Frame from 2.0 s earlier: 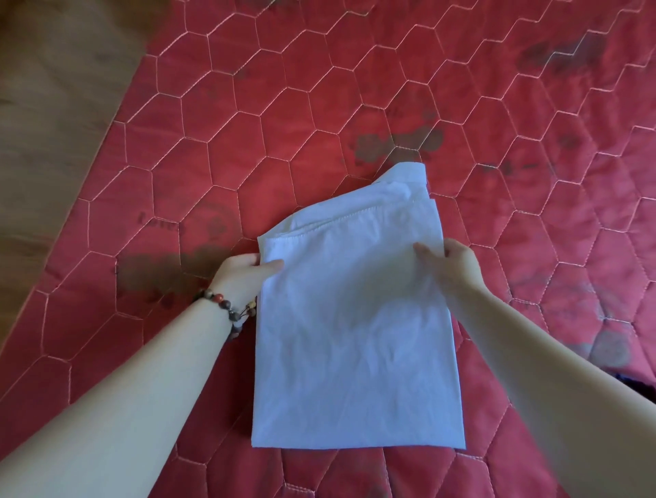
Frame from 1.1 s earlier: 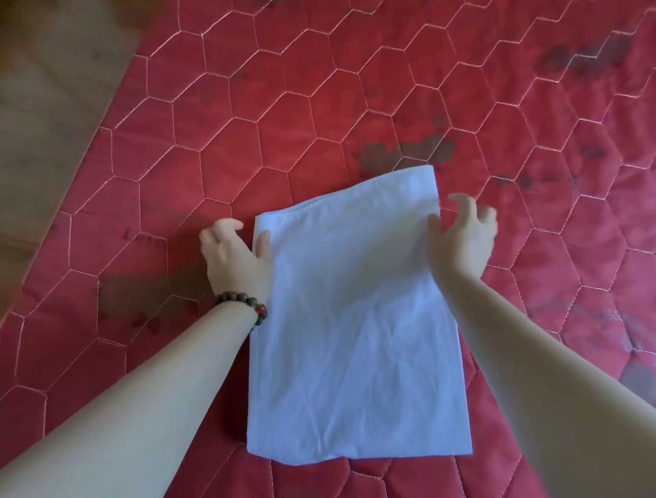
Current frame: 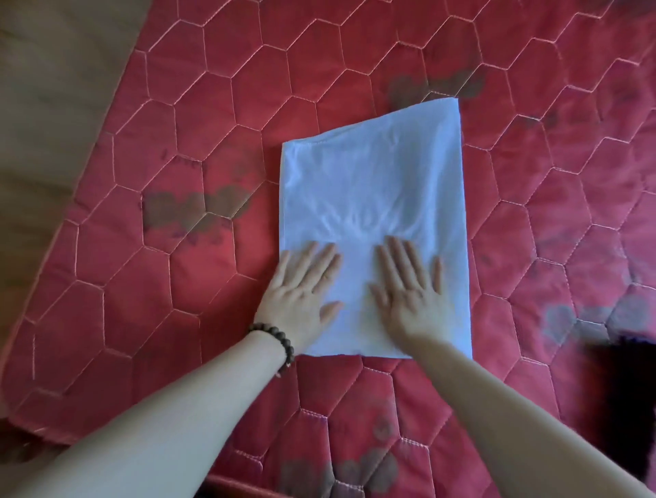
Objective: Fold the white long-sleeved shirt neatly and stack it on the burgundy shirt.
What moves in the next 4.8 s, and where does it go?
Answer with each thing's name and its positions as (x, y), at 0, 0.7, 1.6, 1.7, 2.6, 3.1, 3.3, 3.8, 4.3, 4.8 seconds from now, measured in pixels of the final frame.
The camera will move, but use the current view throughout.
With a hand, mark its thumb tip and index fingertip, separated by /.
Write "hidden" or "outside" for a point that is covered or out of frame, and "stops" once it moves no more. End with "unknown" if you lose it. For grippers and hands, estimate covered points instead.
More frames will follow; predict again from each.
white long-sleeved shirt: (374, 238) (374, 238) (391, 263) (390, 265) (406, 284) (506, 161) (577, 35) (434, 215) (386, 270) (390, 274)
left hand: (337, 300)/(334, 255) (342, 331)/(349, 305) (401, 409)/(413, 376) (404, 331)/(419, 291) (427, 232)/(416, 196) (480, 91)/(475, 66) outside (323, 216)/(350, 213) (331, 275)/(322, 229) (343, 272)/(328, 227)
right hand: (376, 284)/(384, 249) (384, 343)/(374, 316) (485, 322)/(452, 287) (464, 303)/(452, 272) (480, 254)/(510, 268) (606, 168)/outside outside (440, 308)/(420, 270) (410, 286)/(410, 249) (428, 280)/(446, 238)

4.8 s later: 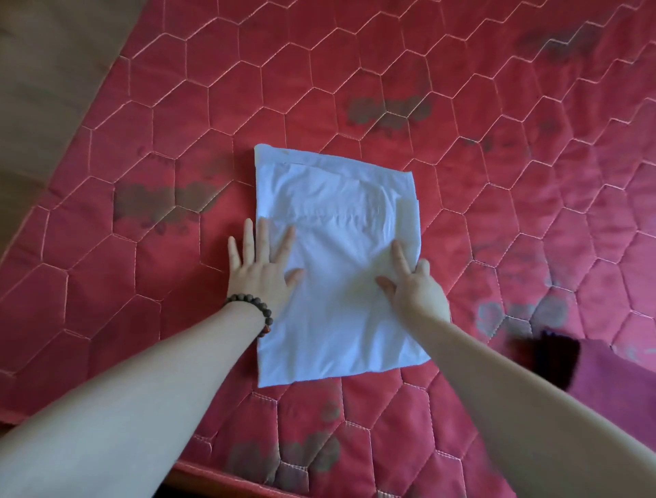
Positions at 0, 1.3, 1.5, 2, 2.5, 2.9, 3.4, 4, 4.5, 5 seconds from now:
white long-sleeved shirt: (341, 267) (338, 265) (338, 265) (338, 265) (338, 265) (338, 265) (332, 254) (327, 260) (327, 260) (332, 289)
left hand: (300, 265)/(287, 223) (321, 254)/(307, 217) (320, 254)/(306, 212) (315, 249)/(308, 213) (300, 337)/(307, 297) (240, 288)/(287, 271) (260, 248)/(242, 274) (275, 252)/(279, 225) (293, 249)/(287, 215) (294, 273)/(285, 241)
right hand: (377, 275)/(394, 238) (304, 202)/(295, 178) (359, 198)/(360, 172) (379, 277)/(390, 247) (369, 327)/(372, 291) (418, 300)/(383, 283) (402, 256)/(408, 280) (362, 247)/(374, 219) (353, 250)/(366, 221) (367, 283)/(390, 252)

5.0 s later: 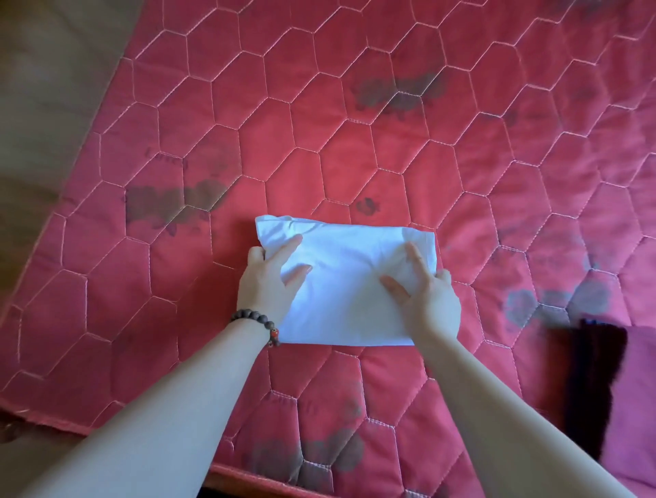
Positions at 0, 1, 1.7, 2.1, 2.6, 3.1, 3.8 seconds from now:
white long-sleeved shirt: (348, 283) outside outside outside outside outside outside
folded burgundy shirt: (620, 400) (620, 400) (620, 400) outside outside outside outside
left hand: (308, 268)/(297, 236) outside (643, 403)/(642, 354) (655, 415)/(636, 355) outside outside outside
right hand: (385, 276)/(408, 242) outside outside outside outside outside outside

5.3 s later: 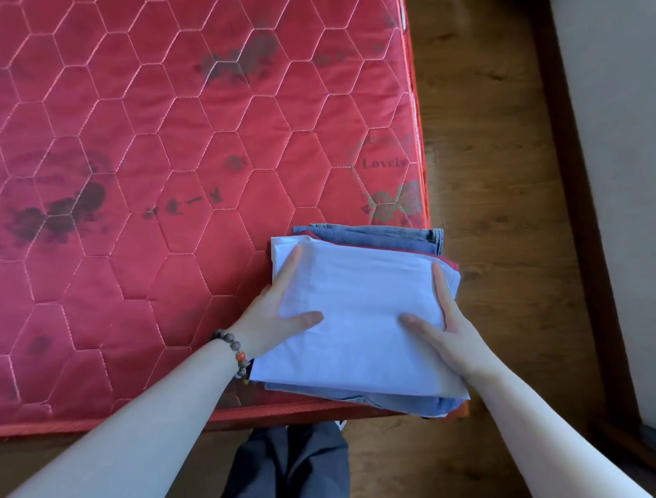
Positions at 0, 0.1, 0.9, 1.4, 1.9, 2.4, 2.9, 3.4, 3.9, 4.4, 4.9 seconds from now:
white long-sleeved shirt: (361, 318) (353, 320) (445, 307) hidden hidden outside outside outside outside outside outside
folded burgundy shirt: (436, 260) (436, 271) outside hidden hidden hidden outside outside outside outside outside
stack of folded jeans and trousers: (369, 238) (368, 244) (389, 462) outside outside outside outside outside outside outside outside
left hand: (324, 312)/(302, 245) (318, 312)/(299, 241) (359, 271)/(351, 126) unknown
right hand: (404, 310)/(443, 262) (400, 323)/(440, 271) (561, 330)/outside unknown

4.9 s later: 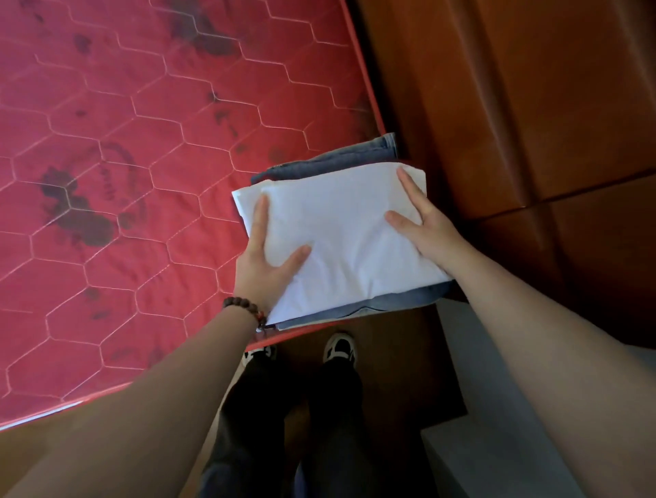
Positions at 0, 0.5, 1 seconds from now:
folded burgundy shirt: (347, 255) (346, 176) (346, 176)
stack of folded jeans and trousers: (361, 307) (336, 166) (336, 166)
left hand: (309, 242)/(261, 195) (305, 236)/(303, 200) (326, 234)/(294, 196)
right hand: (383, 204)/(402, 163) (363, 214)/(363, 177) (353, 227)/(364, 186)

